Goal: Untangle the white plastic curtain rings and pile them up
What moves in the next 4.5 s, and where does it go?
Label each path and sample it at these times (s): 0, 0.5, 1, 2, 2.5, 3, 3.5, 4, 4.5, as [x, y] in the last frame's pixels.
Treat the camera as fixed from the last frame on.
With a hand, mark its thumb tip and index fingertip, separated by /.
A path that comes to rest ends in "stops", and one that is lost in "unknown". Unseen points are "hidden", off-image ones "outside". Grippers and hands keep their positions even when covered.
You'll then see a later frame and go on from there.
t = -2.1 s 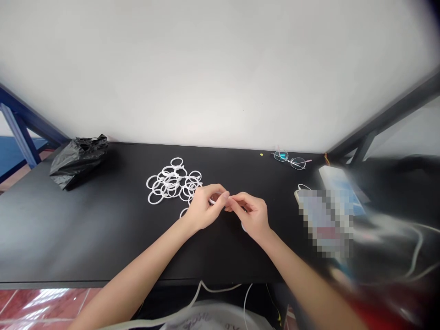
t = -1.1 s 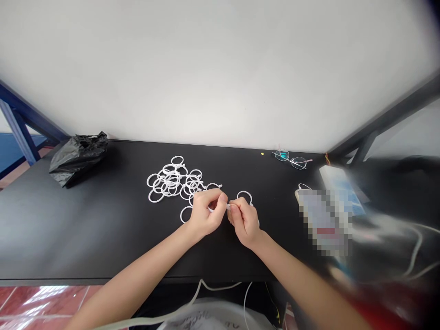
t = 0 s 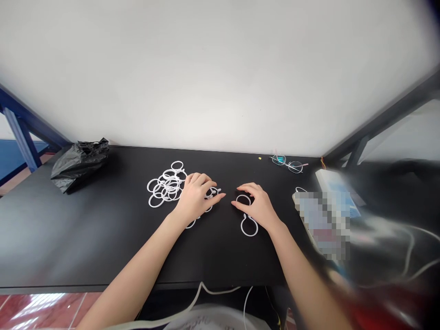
white plastic curtain ring: [243, 202] [239, 198] [234, 198] [224, 202] [224, 203] [218, 194] hidden hidden hidden
white plastic curtain ring: [249, 226] [249, 226] [249, 226] [249, 226] [249, 226] [249, 226] [247, 223] [226, 196] [221, 196]
left hand: [223, 193]/[217, 187] [229, 201]/[234, 196] [231, 203]/[233, 201] [229, 196]/[227, 192] [222, 192]/[225, 201] [226, 193]/[221, 191] [228, 192]/[224, 189] [225, 190]/[231, 187] [228, 187]/[229, 191]
right hand: [233, 201]/[235, 191] [243, 194]/[234, 190] [235, 189]/[232, 186] [229, 199]/[230, 196] [229, 199]/[227, 199] [234, 190]/[234, 193] [242, 218]/[246, 214] [229, 193]/[234, 197] [229, 198]/[229, 204]

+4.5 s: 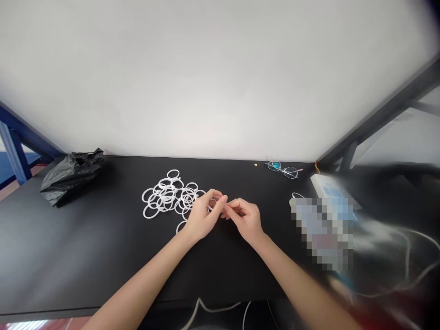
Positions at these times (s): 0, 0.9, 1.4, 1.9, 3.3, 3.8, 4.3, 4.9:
white plastic curtain ring: [217, 205] [218, 219] [223, 216] [214, 206] hidden hidden hidden hidden
pile of white curtain rings: [172, 197] [172, 197] [172, 197] [172, 197] [172, 197] [172, 197] [172, 197] [181, 204]
left hand: [224, 195]/[225, 200] [229, 210]/[226, 216] [231, 210]/[233, 209] [225, 206]/[219, 200] unknown
right hand: [225, 207]/[225, 213] [232, 220]/[227, 226] [240, 209]/[239, 222] [247, 199]/[246, 213] [242, 202]/[238, 212] [241, 202]/[238, 212] [234, 202]/[232, 203] [188, 231]/[193, 196]

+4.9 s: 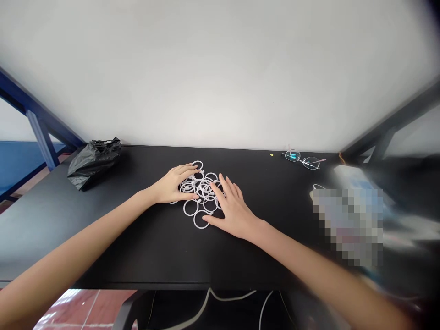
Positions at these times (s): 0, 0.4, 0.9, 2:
pile of white curtain rings: [199, 190] [223, 190] [225, 191] [221, 193]
left hand: [199, 197]/[202, 172] [221, 206]/[224, 178] [226, 200]/[227, 186] [192, 221]/[198, 219]
right hand: [205, 217]/[208, 183] [234, 203]/[228, 180] [233, 201]/[226, 190] [222, 213]/[219, 212]

